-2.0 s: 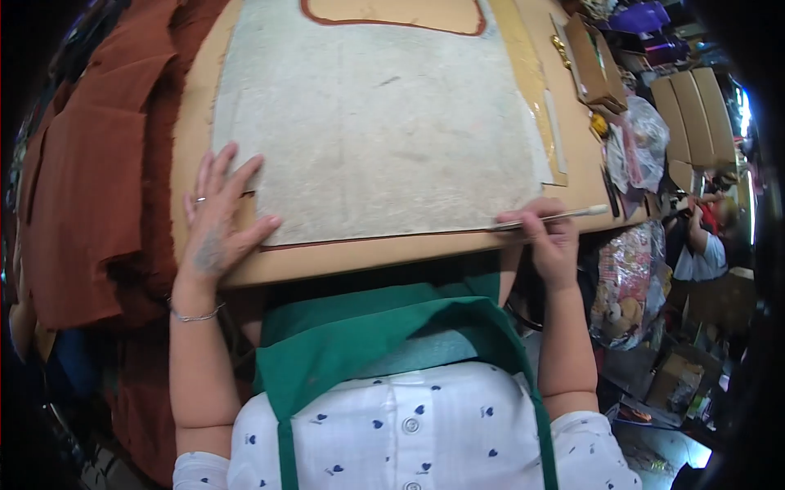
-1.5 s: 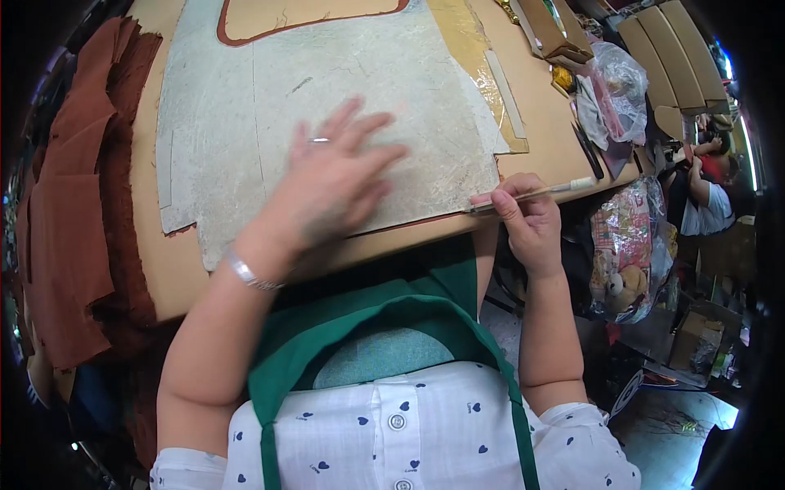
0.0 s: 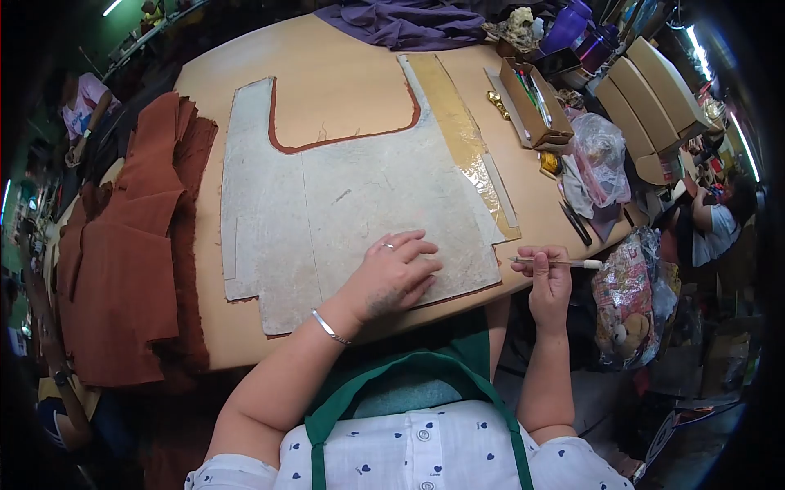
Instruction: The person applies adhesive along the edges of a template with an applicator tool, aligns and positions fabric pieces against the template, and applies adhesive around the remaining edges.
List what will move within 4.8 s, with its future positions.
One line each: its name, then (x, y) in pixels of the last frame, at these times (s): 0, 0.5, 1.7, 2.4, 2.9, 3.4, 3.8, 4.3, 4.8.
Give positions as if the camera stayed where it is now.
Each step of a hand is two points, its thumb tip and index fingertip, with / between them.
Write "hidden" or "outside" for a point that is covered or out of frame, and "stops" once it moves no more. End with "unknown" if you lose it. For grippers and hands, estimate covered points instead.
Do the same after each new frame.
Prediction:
slim pen-like applicator with white cap: (556, 262) (550, 251) (535, 258) (540, 293) (231, 218) (207, 238) (206, 227) (206, 219) (217, 183)
left hand: (430, 280)/(436, 265) (471, 281)/(483, 259) (469, 280)/(485, 257) (459, 261)/(466, 233) (275, 308)/(252, 281) (263, 317)/(245, 294) (262, 316)/(245, 294) (263, 316)/(246, 293) (266, 308)/(252, 287)
right hand: (536, 254)/(532, 255) (522, 242)/(527, 246) (506, 247)/(511, 248) (527, 286)/(529, 289) (221, 252)/(229, 246) (206, 265)/(214, 255) (204, 253)/(211, 243) (208, 247)/(215, 239) (211, 208)/(222, 200)

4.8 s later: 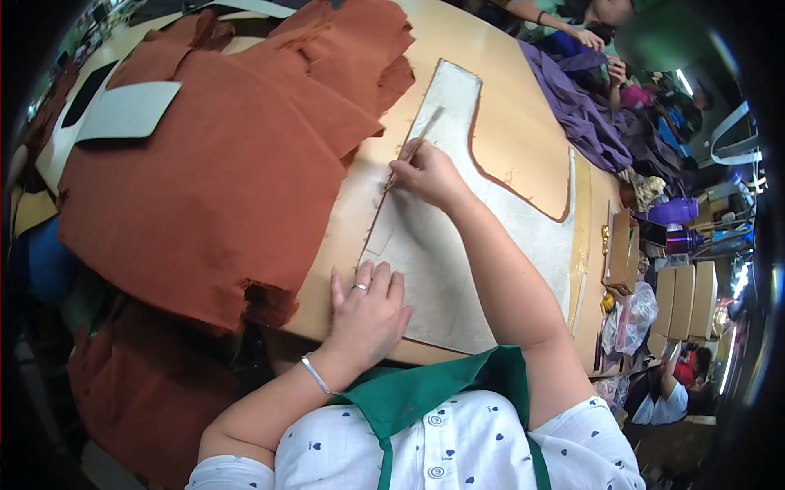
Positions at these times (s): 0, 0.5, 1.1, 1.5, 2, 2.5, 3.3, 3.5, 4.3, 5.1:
slim pen-like applicator with white cap: (415, 148) (435, 109) (411, 161) (458, 55) (463, 55) (488, 58) (476, 51) (495, 59) (509, 79) (505, 82)
left hand: (410, 310)/(403, 280) (479, 253)/(476, 210) (478, 247)/(474, 218) (480, 254)/(479, 212) (479, 256)/(478, 214) (476, 244)/(472, 207) (464, 85)/(458, 69) (463, 87)/(458, 71) (469, 92)/(463, 75) (469, 92)/(463, 75)
right hand: (393, 166)/(403, 164) (409, 124)/(419, 125) (388, 181)/(396, 180) (438, 63)/(447, 65) (441, 62)/(447, 64) (473, 49)/(474, 55) (457, 49)/(461, 53) (475, 58)/(480, 62) (492, 74)/(496, 79) (488, 83)/(493, 87)

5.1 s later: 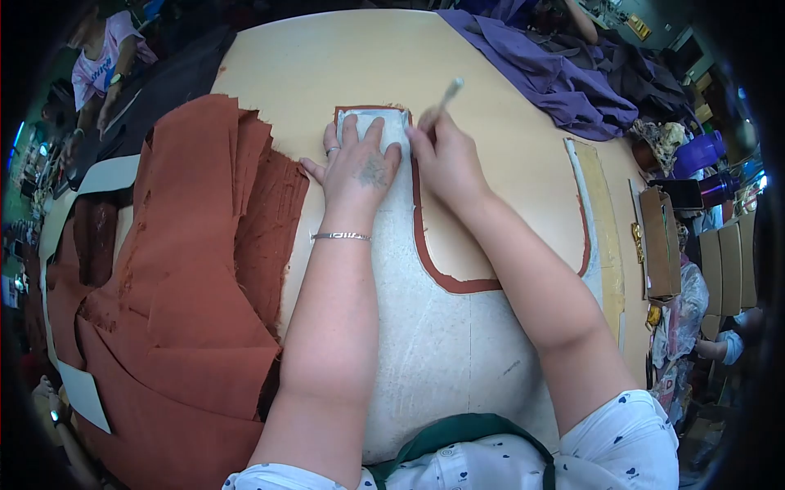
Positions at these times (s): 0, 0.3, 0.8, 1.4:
slim pen-like applicator with white cap: (438, 111) (503, 276) (627, 225) (627, 233)
right hand: (412, 129)/(423, 128) (463, 287)/(477, 282) (605, 236)/(608, 236) (605, 240)/(608, 241)

